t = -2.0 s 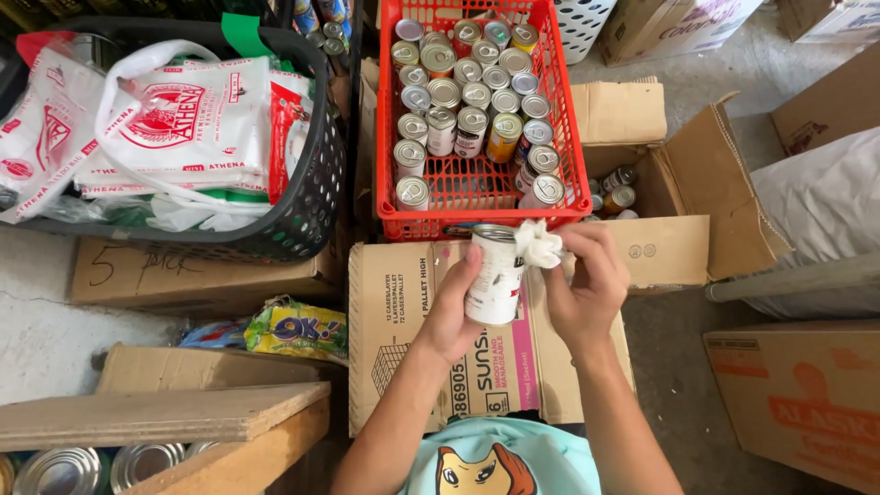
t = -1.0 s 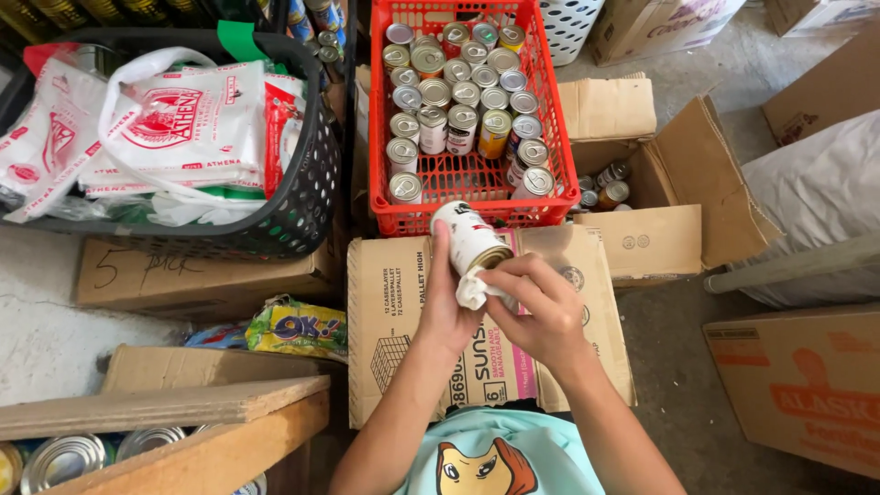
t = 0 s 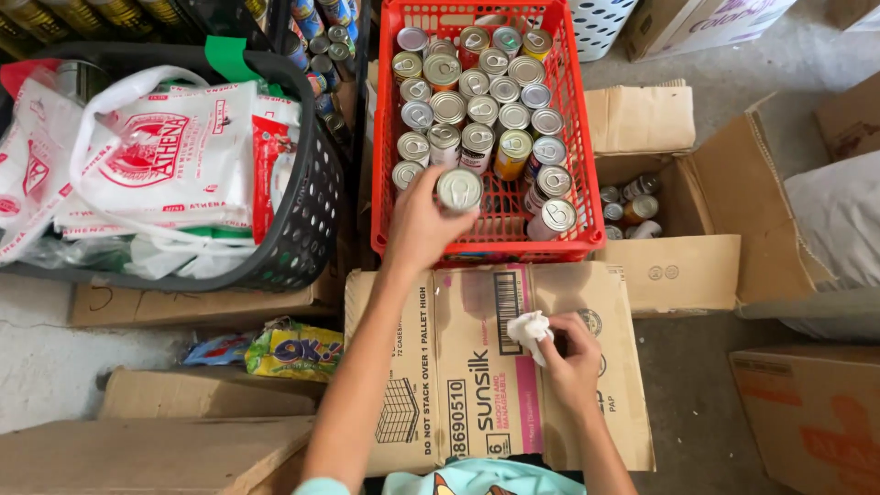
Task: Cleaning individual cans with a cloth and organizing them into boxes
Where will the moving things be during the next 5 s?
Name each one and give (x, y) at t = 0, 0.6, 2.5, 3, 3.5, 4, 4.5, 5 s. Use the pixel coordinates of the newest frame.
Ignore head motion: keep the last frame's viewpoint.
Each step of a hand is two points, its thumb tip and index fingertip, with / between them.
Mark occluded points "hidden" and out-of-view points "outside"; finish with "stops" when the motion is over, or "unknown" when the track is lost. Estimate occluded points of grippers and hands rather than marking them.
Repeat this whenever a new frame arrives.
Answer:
white wiping cloth: (529, 331) (537, 329) hidden (637, 188) (709, 198) (571, 355) (566, 337) (569, 330)
white-labeled can: (458, 194) (437, 173) hidden hidden (449, 161) stops
white-labeled can: (639, 187) (639, 187) (639, 187) (636, 184) (693, 161) (563, 348) (427, 329) (458, 333)
left hand: (478, 217)/(455, 169) (430, 180)/(434, 140) unknown
right hand: (536, 332)/(538, 323) (544, 331)/(545, 321) (626, 205)/(639, 184) (628, 205)/(633, 188) (671, 202)/(702, 172) (532, 376)/(548, 318) (555, 326)/(548, 313) (573, 320)/(544, 299)

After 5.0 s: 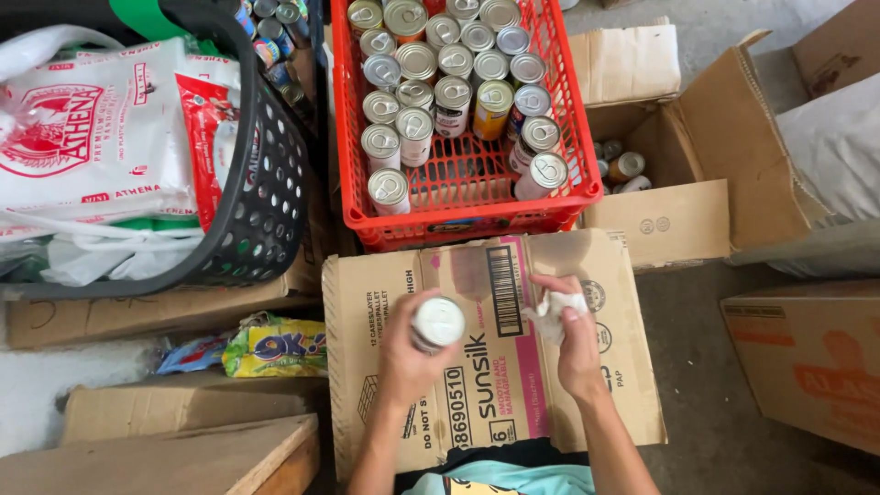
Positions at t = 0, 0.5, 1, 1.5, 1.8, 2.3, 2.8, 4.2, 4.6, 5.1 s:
white wiping cloth: (557, 309) (497, 301) (491, 262) (486, 254) (477, 262) (475, 275) (495, 270) (511, 250) (497, 218) (498, 200)
white-labeled can: (436, 326) (480, 302) (490, 285) (483, 259) (479, 260) (484, 268) (490, 278) (504, 258) (495, 234) (495, 215)
left hand: (458, 335)/(436, 290) (511, 310)/(496, 272) (493, 286)/(488, 256) (506, 279)/(499, 233) (499, 284)/(492, 242) (489, 287)/(493, 244) (491, 284)/(500, 248) (516, 270)/(525, 224) (514, 244)/(516, 198) (522, 230)/(521, 176)
right hand: (560, 299)/(527, 278) (500, 331)/(483, 317) (506, 282)/(494, 266) (509, 267)/(497, 265) (499, 272)/(487, 268) (492, 287)/(483, 286) (504, 271)/(495, 265) (527, 255)/(514, 236) (511, 223)/(497, 207) (507, 211)/(496, 192)

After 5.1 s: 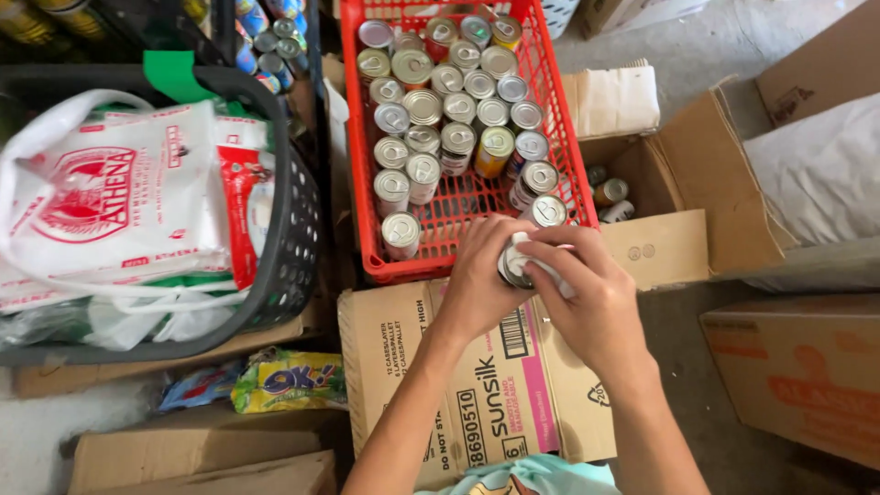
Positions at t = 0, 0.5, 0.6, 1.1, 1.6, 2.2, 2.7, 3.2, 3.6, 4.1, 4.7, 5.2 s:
white wiping cloth: (523, 256) (523, 266) (532, 270) (504, 240) (506, 232) (523, 225) (510, 244) (496, 254) (495, 249) (508, 247) (523, 248) (517, 260)
white-labeled can: (517, 265) (505, 253) (507, 252) (501, 246) (504, 213) (516, 216) (503, 219) (498, 211) (490, 216) (490, 230) (498, 255) (499, 245)
left hand: (539, 276)/(540, 232) (530, 264)/(527, 227) (530, 268)/(528, 226) (519, 253)/(517, 218) (523, 232)/(523, 184) (526, 235)/(534, 188) (491, 197)/(505, 182) (503, 189)/(495, 181) (481, 197)/(491, 178) (494, 209)/(484, 205) (477, 227)/(501, 209) (470, 215)/(505, 214)
right hand: (530, 265)/(521, 249) (510, 263)/(504, 260) (517, 262)/(514, 260) (507, 255)/(501, 251) (525, 234)/(515, 233) (533, 229)/(528, 224) (526, 239)/(516, 236) (513, 249)/(505, 247) (481, 304)/(480, 268) (487, 338)/(499, 249) (517, 301)/(523, 222) (517, 258)/(521, 251)

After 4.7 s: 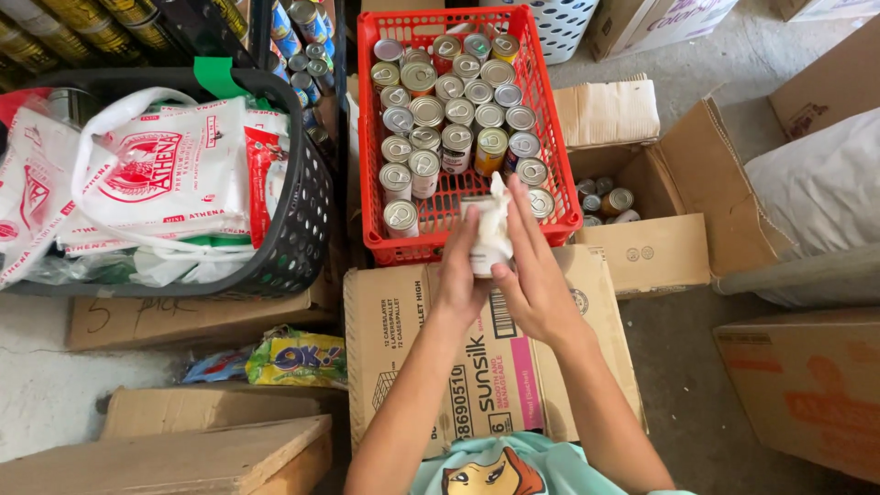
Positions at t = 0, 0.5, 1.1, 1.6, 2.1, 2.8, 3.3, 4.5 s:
white wiping cloth: (496, 220) (499, 238) (479, 263) (491, 263) (488, 258) (482, 259) (505, 244) (499, 244)
white-labeled can: (484, 237) (483, 226) (481, 228) (464, 213) (477, 221) stops
left hand: (463, 209)/(488, 199) (457, 198)/(489, 200) (459, 210)/(476, 205) (432, 193)/(476, 202) (444, 199)/(480, 207) stops
right hand: (491, 264)/(497, 198) (499, 237)/(501, 230) (493, 242)/(492, 236) (502, 257)/(503, 250) (508, 238)/(498, 239) (504, 246)/(493, 252) (520, 234)/(509, 237) (514, 239)/(504, 240)

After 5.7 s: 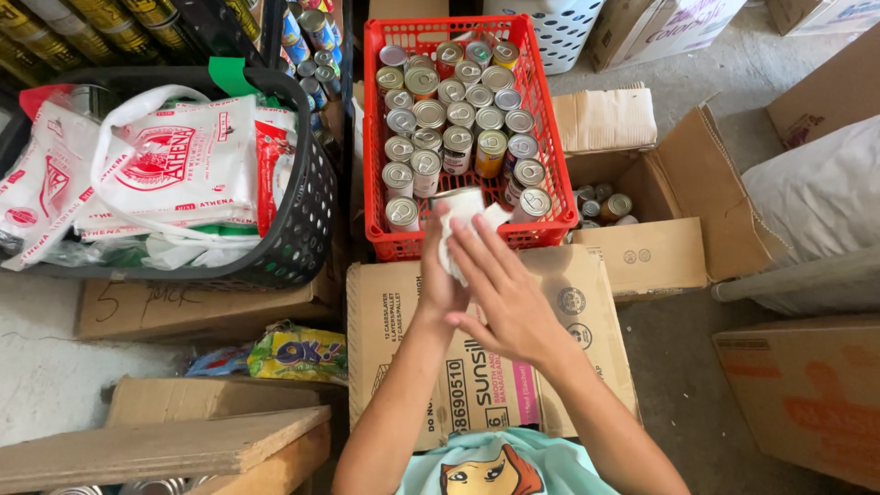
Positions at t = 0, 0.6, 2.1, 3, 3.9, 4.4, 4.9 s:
white wiping cloth: (467, 241) (489, 220) (498, 243) (517, 234) (509, 242) (543, 275) (532, 299)
white-labeled can: (459, 220) (479, 244) (472, 227) (495, 250) (491, 255) (458, 233) (451, 162)
left hand: (439, 212)/(463, 203) (466, 213)/(483, 207) (436, 205)/(475, 198) (526, 266)/(502, 206) (518, 267)/(493, 218) (483, 236)/(452, 203) (467, 185)/(447, 143)
right hand: (444, 317)/(452, 237) (473, 285)/(490, 210) (477, 306)/(499, 231) (526, 260)/(514, 221) (517, 272)/(500, 248) (560, 260)/(547, 259) (538, 286)/(532, 287)

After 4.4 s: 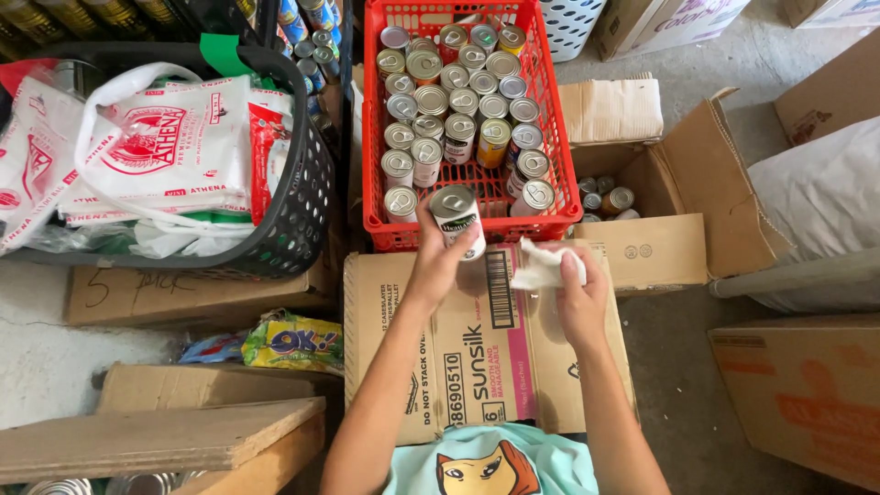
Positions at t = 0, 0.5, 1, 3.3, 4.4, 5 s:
white wiping cloth: (545, 267) (531, 290) (537, 286) (628, 168) (483, 262) (490, 256)
white-labeled can: (458, 221) (453, 146) (447, 158) (459, 145) stops
orange-labeled can: (617, 201) (617, 201) (617, 201) (616, 166) (493, 235) (472, 232)
left hand: (485, 226)/(453, 190) (468, 171)/(448, 126) (444, 175)/(435, 136) (452, 283)/(458, 264) (505, 255)/(491, 205) (490, 251)/(462, 205)
right hand: (563, 252)/(549, 250) (538, 277)/(532, 278) (543, 270)/(536, 271) (612, 181)/(624, 157) (475, 297)/(469, 259) (480, 292)/(459, 258)

